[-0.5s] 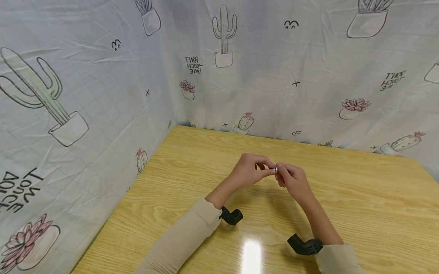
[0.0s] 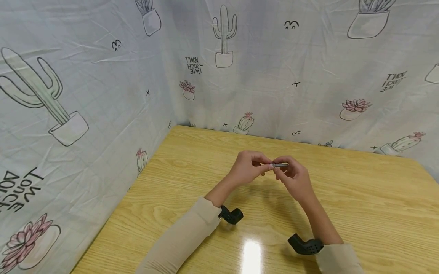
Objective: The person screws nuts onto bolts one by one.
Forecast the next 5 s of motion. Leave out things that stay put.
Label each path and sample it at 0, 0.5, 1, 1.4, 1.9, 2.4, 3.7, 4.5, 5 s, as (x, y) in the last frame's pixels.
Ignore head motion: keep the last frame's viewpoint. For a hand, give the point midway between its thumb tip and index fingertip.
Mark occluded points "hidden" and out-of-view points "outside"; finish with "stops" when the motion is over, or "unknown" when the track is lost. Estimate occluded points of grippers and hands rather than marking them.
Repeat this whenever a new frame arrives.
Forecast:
large silver bolt: (279, 165) (281, 168) (277, 168) (281, 167) (278, 166) (276, 165) (276, 163) (273, 176) (274, 180)
large silver hex nut: (273, 165) (274, 167) (277, 168) (275, 166) (277, 166) (275, 165) (270, 162) (268, 175) (270, 179)
left hand: (273, 167) (273, 169) (275, 169) (274, 168) (275, 167) (275, 167) (269, 164) (265, 178) (267, 182)
right hand: (272, 166) (274, 168) (276, 168) (275, 167) (275, 169) (276, 166) (283, 166) (277, 178) (279, 183)

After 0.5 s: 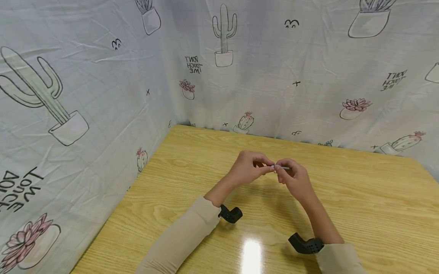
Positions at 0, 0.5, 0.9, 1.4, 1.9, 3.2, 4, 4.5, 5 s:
large silver bolt: (281, 167) (277, 168) (281, 167) (278, 166) (276, 165) (276, 162) (273, 175) (274, 180) (277, 182)
large silver hex nut: (274, 167) (277, 168) (275, 166) (277, 166) (276, 165) (270, 161) (268, 175) (271, 179) (274, 182)
left hand: (273, 169) (275, 169) (274, 168) (276, 167) (275, 166) (270, 164) (265, 177) (267, 181) (269, 183)
right hand: (274, 168) (276, 167) (275, 167) (275, 168) (276, 166) (283, 165) (277, 178) (279, 183) (281, 185)

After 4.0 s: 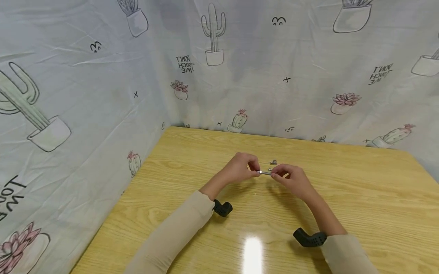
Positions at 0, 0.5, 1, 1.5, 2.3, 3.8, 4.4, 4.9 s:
large silver hex nut: (261, 172) (264, 177) stops
thin brass-colored bolt: (273, 171) (273, 171) (273, 171) (273, 171) (273, 171) (272, 170) (267, 165) (265, 164)
left hand: (258, 175) (260, 179) (263, 181) (263, 179) (268, 174) (269, 170) (263, 167) (260, 166)
right hand: (270, 175) (272, 180) (275, 182) (275, 181) (276, 176) (284, 171) (276, 169) (274, 169)

